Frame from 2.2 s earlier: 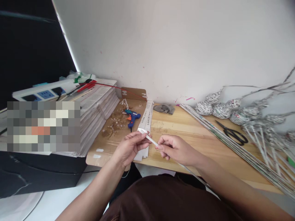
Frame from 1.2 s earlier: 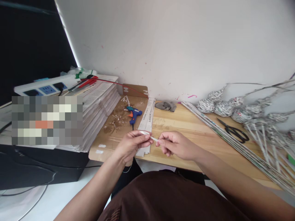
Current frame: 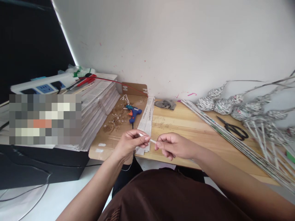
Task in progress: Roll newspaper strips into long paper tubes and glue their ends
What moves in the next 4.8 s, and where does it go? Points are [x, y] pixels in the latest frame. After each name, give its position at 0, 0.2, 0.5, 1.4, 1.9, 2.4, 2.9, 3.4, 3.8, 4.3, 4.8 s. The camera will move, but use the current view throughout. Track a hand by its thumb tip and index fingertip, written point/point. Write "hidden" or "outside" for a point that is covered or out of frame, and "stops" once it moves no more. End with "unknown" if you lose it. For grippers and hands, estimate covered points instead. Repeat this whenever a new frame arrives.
rolled newspaper tube: [177, 154] [177, 154] [177, 153] [180, 157] [202, 135] [224, 130] hidden hidden hidden hidden hidden
long newspaper strip: [146, 117] [146, 117] [146, 117] [146, 117] [146, 117] [146, 117] [146, 117] [146, 117] [145, 120] [145, 120] [152, 115]
left hand: [150, 138]/[149, 138] [150, 137]/[149, 137] [149, 136]/[150, 129] [155, 135]/[155, 133] [147, 124]/[146, 121] [137, 128]/[138, 137] [140, 137]/[140, 125] [139, 148]/[140, 131] [135, 145]/[136, 134] [131, 144]/[134, 136] [141, 140]/[146, 136]
right hand: [156, 142]/[157, 150] [157, 142]/[158, 151] [159, 137]/[159, 149] [164, 142]/[161, 154] [207, 135]/[200, 135] [213, 120]/[211, 116] [171, 125]/[171, 128] [151, 136]/[145, 130] [152, 136]/[146, 130] [152, 136]/[146, 130] [154, 130]/[154, 132]

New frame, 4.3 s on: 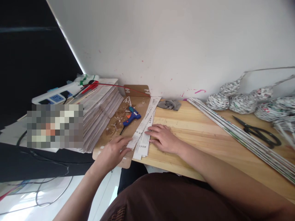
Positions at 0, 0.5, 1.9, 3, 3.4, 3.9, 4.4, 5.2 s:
long newspaper strip: [143, 123] [150, 118] [160, 160] [162, 162] [171, 173] [174, 159] [170, 151] [171, 147]
left hand: [129, 148]/[132, 139] [137, 145]/[142, 141] [153, 127]/[151, 129] [161, 135]/[162, 135] [167, 144]/[166, 137] [166, 187]/[170, 191] [158, 137]/[159, 144] [179, 113]/[180, 110]
right hand: [150, 141]/[145, 134] [151, 135]/[152, 137] [154, 130]/[156, 135] [166, 127]/[166, 134] [169, 142]/[174, 142] [184, 117]/[179, 120] [176, 117]/[174, 121] [178, 114]/[176, 116]

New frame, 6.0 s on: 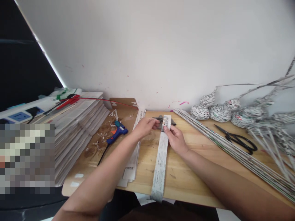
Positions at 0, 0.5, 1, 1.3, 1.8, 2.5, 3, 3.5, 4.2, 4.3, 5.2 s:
crumpled gray cloth: [163, 122] [163, 122] [163, 122] [163, 122] [158, 117] [162, 114] [166, 115] stops
left hand: [157, 118]/[160, 124] [157, 123]/[159, 122] [159, 125]/[162, 127] [163, 128]/[167, 132] [165, 131]/[168, 134] [165, 130]/[167, 134] [164, 129]/[167, 132] [165, 129]/[165, 133] [165, 129]/[169, 133] [166, 131]/[169, 133] [168, 133]/[169, 134]
right hand: [164, 128]/[161, 128] [157, 138]/[162, 145] [170, 126]/[165, 125] [162, 138]/[159, 129] [160, 117]/[167, 115] [157, 120]/[159, 109] [165, 126]/[162, 131] [165, 128]/[162, 135] [166, 127]/[162, 128] stops

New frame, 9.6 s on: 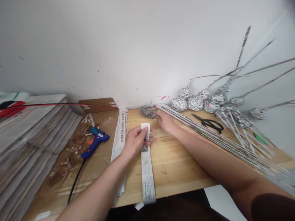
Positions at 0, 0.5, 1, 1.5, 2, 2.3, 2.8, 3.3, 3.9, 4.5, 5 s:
left hand: [150, 127]/[151, 130] [147, 125]/[149, 127] [148, 125]/[150, 128] [150, 126]/[152, 130] [150, 128]/[152, 132] [152, 129]/[148, 126] [152, 132]/[151, 131] [154, 133]/[153, 131] [154, 132]/[148, 128] [152, 128]/[150, 127] [151, 128]/[153, 129]
right hand: [154, 116]/[152, 113] [141, 109]/[144, 110] [147, 117]/[146, 112] [150, 126]/[147, 130] [150, 127]/[147, 129] [150, 123]/[150, 125] [150, 122]/[152, 125] [152, 120]/[155, 127] [150, 123]/[151, 127] [150, 125]/[149, 128] [151, 125]/[148, 128]

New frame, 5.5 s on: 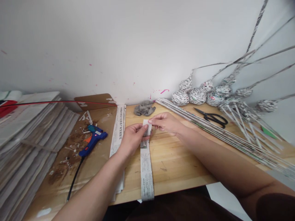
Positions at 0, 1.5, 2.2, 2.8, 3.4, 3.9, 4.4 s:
left hand: [150, 125]/[152, 126] [152, 127]/[153, 129] [155, 131]/[156, 131] [157, 132]/[158, 132] [159, 133]/[159, 132] [158, 132]/[160, 134] [158, 133]/[161, 134]
right hand: [148, 121]/[148, 123] [145, 126]/[145, 128] [145, 126]/[149, 128] [146, 126]/[148, 128] [146, 127]/[153, 127] [147, 126]/[150, 128] [148, 127]/[150, 130]

